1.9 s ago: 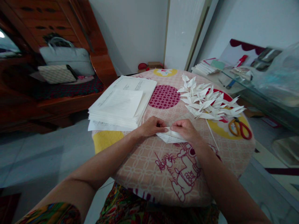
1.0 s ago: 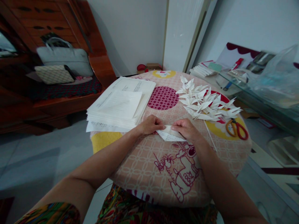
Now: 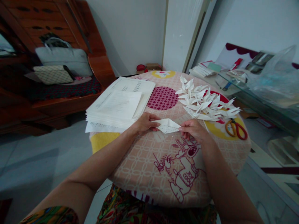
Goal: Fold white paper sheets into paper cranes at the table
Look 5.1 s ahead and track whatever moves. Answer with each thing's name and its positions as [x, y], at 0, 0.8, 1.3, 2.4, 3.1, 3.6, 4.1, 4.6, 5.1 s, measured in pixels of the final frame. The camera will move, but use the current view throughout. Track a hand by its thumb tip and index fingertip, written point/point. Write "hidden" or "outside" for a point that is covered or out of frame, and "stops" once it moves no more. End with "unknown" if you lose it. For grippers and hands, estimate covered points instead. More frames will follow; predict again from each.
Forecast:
left hand: [161, 126]/[162, 122] [155, 124]/[158, 119] [159, 127]/[168, 127] [165, 130]/[167, 129] [165, 130]/[164, 131] [165, 129]/[164, 131] [163, 128]/[163, 130] [165, 129]/[166, 129] [165, 127]/[163, 129]
right hand: [178, 129]/[182, 132] [181, 127]/[183, 131] [183, 125]/[180, 125] [170, 132]/[168, 133] [170, 131]/[169, 134] [169, 129]/[169, 135] [171, 129]/[170, 133] stops

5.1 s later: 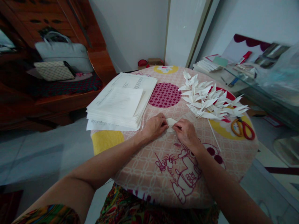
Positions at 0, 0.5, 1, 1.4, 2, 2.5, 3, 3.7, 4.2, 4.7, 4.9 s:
left hand: [167, 125]/[165, 128] [166, 126]/[166, 128] [165, 125]/[163, 127] [166, 125]/[163, 127] [168, 125]/[165, 122] [167, 125]/[165, 121] [167, 125]/[165, 121] [158, 125]/[164, 122] [166, 126]/[164, 120] [168, 128]/[167, 122] [168, 124]/[167, 113]
right hand: [174, 126]/[174, 131] [174, 126]/[174, 130] [174, 127]/[173, 128] [174, 126]/[173, 127] [173, 126]/[173, 127] [178, 128]/[176, 128] [173, 127]/[173, 128] [176, 128]/[173, 128] [176, 128]/[173, 128] [176, 120]/[174, 119] [176, 120]/[176, 122]

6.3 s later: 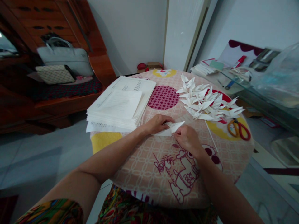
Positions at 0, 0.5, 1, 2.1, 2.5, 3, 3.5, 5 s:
left hand: [167, 127]/[174, 124] [169, 127]/[178, 121] [169, 134]/[170, 132] [163, 131]/[170, 127] [166, 132]/[168, 131] [168, 130]/[169, 132] [164, 130]/[166, 132] [163, 126]/[162, 128]
right hand: [174, 133]/[176, 138] [174, 134]/[170, 136] [173, 134]/[170, 134] [172, 132]/[171, 134] [172, 131]/[171, 134] [172, 129]/[171, 132] [172, 129]/[171, 132] [172, 127]/[172, 130]

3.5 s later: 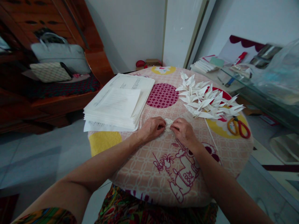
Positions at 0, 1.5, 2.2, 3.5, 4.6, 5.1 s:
left hand: [163, 128]/[165, 130] [163, 124]/[162, 127] [164, 126]/[163, 124] [165, 126]/[163, 124] [161, 119]/[164, 118] [162, 123]/[163, 118]
right hand: [171, 127]/[170, 131] [171, 125]/[171, 128] [172, 125]/[171, 128] [170, 127]/[171, 128] [173, 126]/[170, 130] [166, 133]/[167, 128]

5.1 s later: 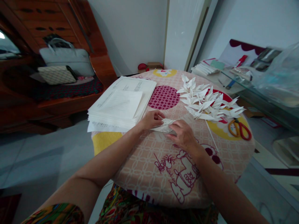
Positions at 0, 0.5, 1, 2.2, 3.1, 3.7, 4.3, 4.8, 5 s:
partly folded white paper crane: [166, 126] [167, 122] [166, 122] [170, 122] [169, 132] [168, 132] [168, 130] stops
left hand: [164, 124]/[164, 119] [165, 121]/[166, 118] [169, 121]/[168, 118] [170, 127]/[169, 120] [164, 131]/[172, 129] [164, 132]/[166, 134] [165, 137]/[165, 138] [163, 133]/[164, 135] [163, 132]/[163, 135]
right hand: [167, 134]/[168, 129] [173, 125]/[168, 123] [175, 125]/[169, 123] [173, 122]/[174, 122] [179, 127]/[175, 128] [173, 134]/[168, 137] [171, 138]/[169, 139] [172, 134]/[171, 138] [172, 133]/[172, 137]

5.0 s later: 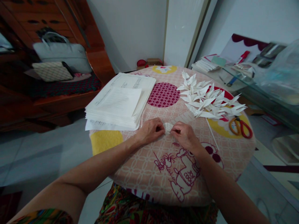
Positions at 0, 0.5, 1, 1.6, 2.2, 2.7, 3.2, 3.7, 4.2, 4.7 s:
left hand: [163, 131]/[163, 133] [163, 130]/[161, 133] [163, 129]/[161, 132] [163, 132]/[167, 134] [163, 132]/[168, 134] [164, 131]/[167, 133] [167, 131]/[167, 131] [156, 132]/[164, 131] [169, 125]/[168, 124] [167, 131]/[168, 126]
right hand: [172, 132]/[172, 135] [172, 130]/[172, 134] [171, 130]/[172, 134] [174, 130]/[172, 132] [181, 132]/[178, 133] [171, 131]/[169, 131] [171, 131]/[168, 131] [172, 132]/[169, 131] [172, 131]/[169, 131] [171, 132]/[172, 133]

